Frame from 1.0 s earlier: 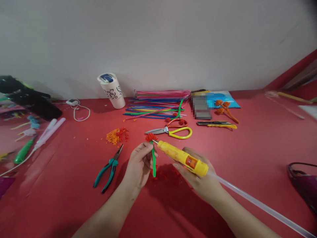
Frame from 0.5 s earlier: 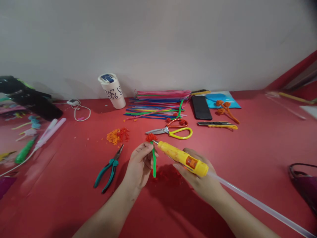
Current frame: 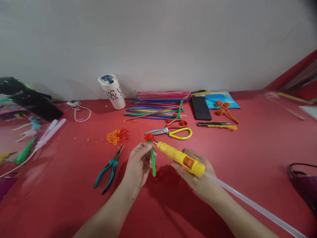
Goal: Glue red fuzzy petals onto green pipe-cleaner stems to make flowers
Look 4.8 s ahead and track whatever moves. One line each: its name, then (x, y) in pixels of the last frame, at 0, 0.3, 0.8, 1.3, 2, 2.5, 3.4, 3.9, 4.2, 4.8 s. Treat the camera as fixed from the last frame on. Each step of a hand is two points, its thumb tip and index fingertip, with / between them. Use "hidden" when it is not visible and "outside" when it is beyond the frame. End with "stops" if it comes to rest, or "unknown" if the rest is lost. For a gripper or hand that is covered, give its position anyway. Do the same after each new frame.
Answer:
yellow hot glue gun: (181, 157) (186, 145) (177, 145) stops
red fuzzy flower on a green stem: (151, 141) (146, 140) (145, 139) (148, 140) (154, 143) (163, 150) (168, 154) (167, 154) (164, 154) (166, 158)
small red fuzzy petal: hidden hidden hidden hidden (166, 166) (171, 155) (170, 157) hidden hidden hidden
left hand: (152, 145)/(148, 149) (147, 142)/(145, 146) (146, 141)/(147, 145) (149, 143)/(149, 145) (155, 146)/(156, 149) (164, 153)/(162, 158) (167, 159)/(164, 163) (165, 159)/(163, 162) (161, 159)/(162, 163) (160, 163)/(165, 165)
right hand: (173, 162)/(187, 171) (181, 158)/(178, 157) (178, 149)/(182, 152) (162, 173)/(161, 174) (169, 165)/(166, 168) (176, 155)/(173, 158) (175, 158)/(173, 160) (175, 159)/(175, 161) (171, 160)/(170, 163) (172, 166)/(172, 167)

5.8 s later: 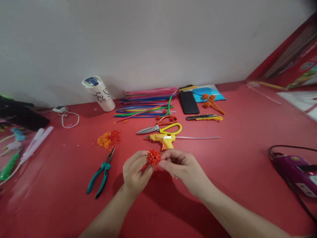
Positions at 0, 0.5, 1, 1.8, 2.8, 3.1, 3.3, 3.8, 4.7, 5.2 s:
yellow hot glue gun: (166, 139) (166, 139) (166, 139) (166, 139) (166, 139) (166, 140) (173, 130) (174, 142) (167, 151) (167, 151)
red fuzzy flower on a green stem: (154, 157) (154, 157) (153, 157) (153, 157) (148, 146) (144, 145) (139, 143) stops
left hand: (149, 161)/(155, 162) (150, 161)/(155, 162) (148, 160)/(154, 161) (148, 160)/(154, 160) (149, 149)/(147, 153) (146, 147)/(144, 151) (141, 145)/(138, 151) (140, 145)/(139, 147) stops
right hand: (158, 163)/(161, 165) (158, 162)/(161, 165) (157, 162)/(159, 163) (158, 162)/(158, 163) (166, 147)/(173, 147) (169, 145)/(174, 148) (172, 137)/(175, 138) (166, 155)/(166, 152) (161, 158)/(170, 165) (161, 157)/(167, 164)

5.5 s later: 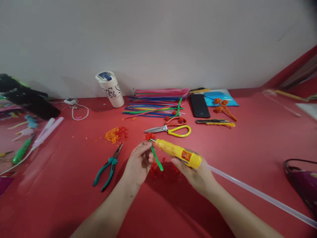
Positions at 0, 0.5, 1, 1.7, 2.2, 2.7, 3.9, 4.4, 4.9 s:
yellow hot glue gun: (178, 152) (178, 152) (183, 149) (177, 139) stops
red fuzzy flower on a green stem: (151, 141) (150, 141) (146, 139) (147, 139) (150, 141) (151, 141) (167, 152) (167, 153) (162, 155)
left hand: (149, 145)/(149, 145) (150, 144)/(149, 145) (149, 142)/(146, 145) (150, 142)/(147, 145) (153, 144)/(150, 147) (153, 144)/(151, 147) (168, 156)/(164, 159) (169, 158)/(166, 160) (162, 158)/(162, 158)
right hand: (172, 158)/(178, 166) (171, 158)/(178, 166) (175, 155)/(180, 160) (170, 154)/(170, 157) (167, 155)/(164, 160) (166, 168)/(167, 169) (173, 152)/(172, 154) (176, 153)/(172, 155) (174, 159)/(172, 165)

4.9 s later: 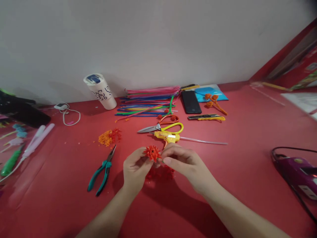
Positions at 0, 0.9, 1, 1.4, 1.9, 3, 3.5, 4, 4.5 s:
yellow hot glue gun: (169, 138) (169, 138) (169, 138) (169, 138) (169, 138) (170, 138) (169, 135) (184, 138) (170, 152)
red fuzzy flower on a green stem: (153, 154) (155, 158) (155, 158) (155, 157) (154, 156) (153, 150) (150, 145) (144, 142) (143, 141)
left hand: (154, 157)/(154, 157) (154, 161)/(159, 159) (155, 161)/(159, 160) (154, 161)/(158, 161) (153, 159)/(156, 158) (152, 154)/(155, 155) (153, 148)/(151, 150) (148, 145)/(144, 149) (147, 144)/(142, 148)
right hand: (164, 158)/(162, 164) (163, 161)/(163, 166) (163, 161)/(163, 166) (162, 160)/(163, 166) (162, 161)/(162, 164) (171, 141)/(176, 146) (171, 139)/(178, 144) (177, 148)/(172, 147) (163, 158)/(171, 164)

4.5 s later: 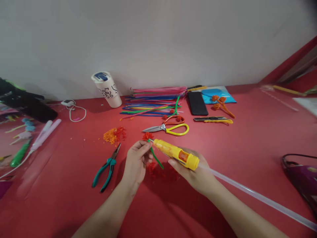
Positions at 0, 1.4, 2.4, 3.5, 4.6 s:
yellow hot glue gun: (176, 153) (176, 152) (174, 139) stops
red fuzzy flower on a green stem: (149, 140) (149, 140) (143, 138) (158, 146) (159, 149)
left hand: (153, 144)/(147, 147) (153, 143)/(147, 147) (146, 141)/(142, 144) (161, 149)/(156, 151) (159, 155)/(159, 154)
right hand: (169, 158)/(177, 165) (169, 158)/(176, 165) (176, 144)/(181, 147) (170, 151)/(170, 153) (170, 157)/(170, 158)

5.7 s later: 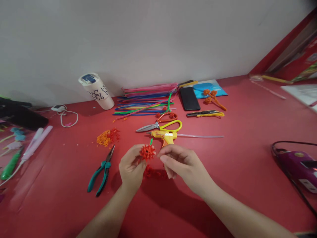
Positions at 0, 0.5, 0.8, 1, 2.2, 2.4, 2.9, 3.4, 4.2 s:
red fuzzy flower on a green stem: (148, 152) (151, 148) (149, 150) (152, 152) (153, 145) (153, 148) stops
left hand: (148, 154)/(150, 151) (158, 154)/(156, 149) (154, 153)/(153, 149) (152, 157)/(154, 149) (153, 151)/(156, 150) (152, 153)/(156, 149) (157, 152)/(154, 157) (148, 155)/(154, 158) (157, 153)/(153, 159)
right hand: (161, 158)/(160, 159) (164, 153)/(166, 147) (163, 151)/(165, 147) (162, 152)/(164, 148) (161, 152)/(160, 155) (162, 151)/(162, 157) (165, 151)/(164, 154) (161, 155)/(164, 161) (164, 152)/(159, 151)

